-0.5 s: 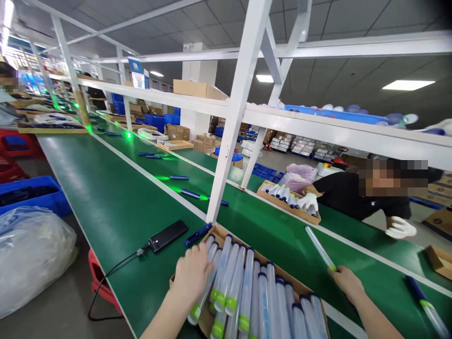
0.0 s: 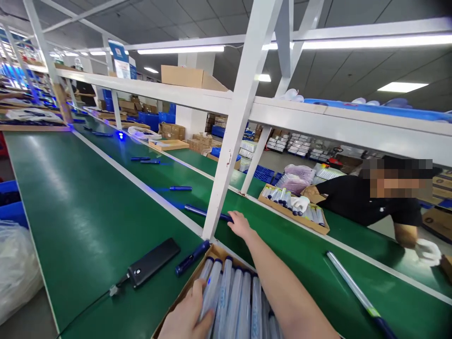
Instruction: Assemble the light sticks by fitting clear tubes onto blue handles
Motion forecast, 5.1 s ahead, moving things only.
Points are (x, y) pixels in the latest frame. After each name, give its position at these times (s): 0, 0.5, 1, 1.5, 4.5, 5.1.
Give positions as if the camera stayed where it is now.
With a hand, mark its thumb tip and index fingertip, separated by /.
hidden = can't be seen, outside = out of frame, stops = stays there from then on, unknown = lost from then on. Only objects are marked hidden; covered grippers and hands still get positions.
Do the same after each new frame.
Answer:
clear tube with green band: (209, 297) (249, 316) outside outside outside outside
blue light stick handle: (227, 218) (301, 320) hidden hidden outside outside
right hand: (227, 221)/(229, 215) (281, 275)/(268, 269) outside outside outside unknown

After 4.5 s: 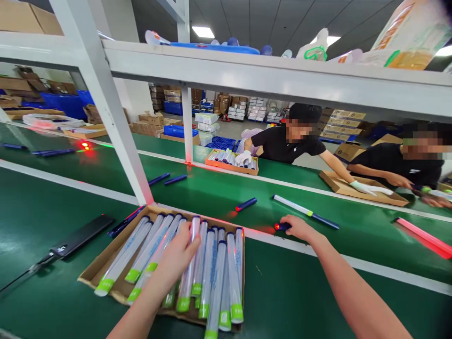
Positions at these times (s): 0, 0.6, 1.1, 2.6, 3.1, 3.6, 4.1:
clear tube with green band: (189, 264) (187, 254) (175, 260) hidden hidden (281, 197) (281, 197)
blue light stick handle: (285, 227) outside outside hidden hidden (284, 216) (284, 216)
clear tube with green band: hidden hidden hidden hidden hidden (142, 250) (154, 228)
blue light stick handle: hidden hidden hidden (151, 231) (151, 231) (244, 208) (263, 203)
left hand: (200, 235)/(198, 226) (182, 213)/(183, 219) (175, 222)/(178, 231) unknown
right hand: (283, 213)/(282, 216) outside/(211, 310) outside/(207, 317) unknown

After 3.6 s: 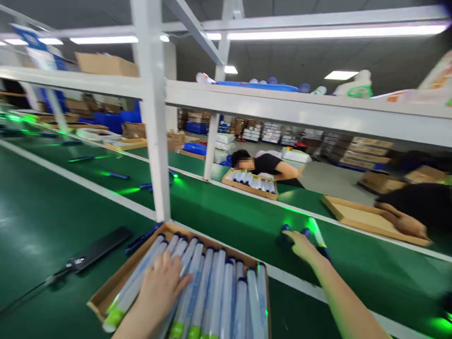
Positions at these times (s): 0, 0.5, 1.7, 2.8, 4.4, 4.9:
clear tube with green band: (160, 273) (179, 252) (135, 317) (178, 313) outside (354, 235)
blue light stick handle: (276, 243) (290, 235) outside outside hidden (354, 261)
left hand: (184, 271)/(179, 268) (193, 239)/(188, 247) (195, 263)/(186, 262) (184, 254)/(189, 272) outside (207, 260)/(206, 259)

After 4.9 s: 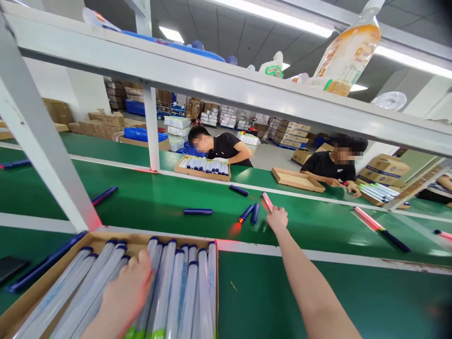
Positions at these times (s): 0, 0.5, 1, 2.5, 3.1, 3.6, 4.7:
clear tube with green band: (268, 202) outside outside outside outside outside hidden
blue light stick handle: (277, 219) (305, 244) (305, 244) (305, 244) hidden hidden hidden
clear tube with green band: (145, 282) (160, 273) hidden hidden hidden hidden hidden
blue light stick handle: (255, 213) (269, 242) outside outside outside outside outside
left hand: (148, 264)/(149, 263) (177, 234)/(171, 235) (143, 244)/(147, 255) (128, 267)/(133, 274) (139, 268)/(143, 275) (131, 276)/(146, 282) (189, 309)/(217, 324)
right hand: (262, 207)/(267, 205) (262, 227)/(256, 229) outside outside outside outside unknown

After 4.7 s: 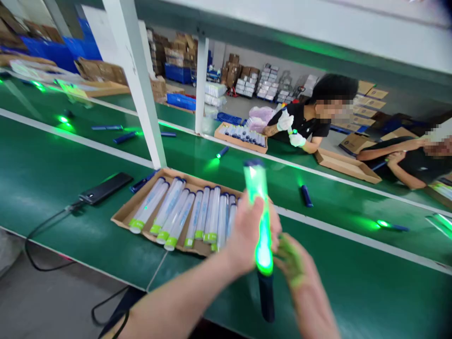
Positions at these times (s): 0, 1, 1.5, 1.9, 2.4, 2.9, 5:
clear tube with green band: (259, 217) (277, 164) (305, 173) stops
blue light stick handle: (266, 296) (290, 197) (304, 198) (321, 198) stops
clear tube with green band: hidden hidden hidden hidden (214, 193) (209, 199) (253, 220)
blue light stick handle: (223, 152) (223, 152) (259, 145) (277, 136) (228, 269) (229, 292) (275, 252)
left hand: (268, 197)/(277, 218) (210, 196)/(211, 192) unknown

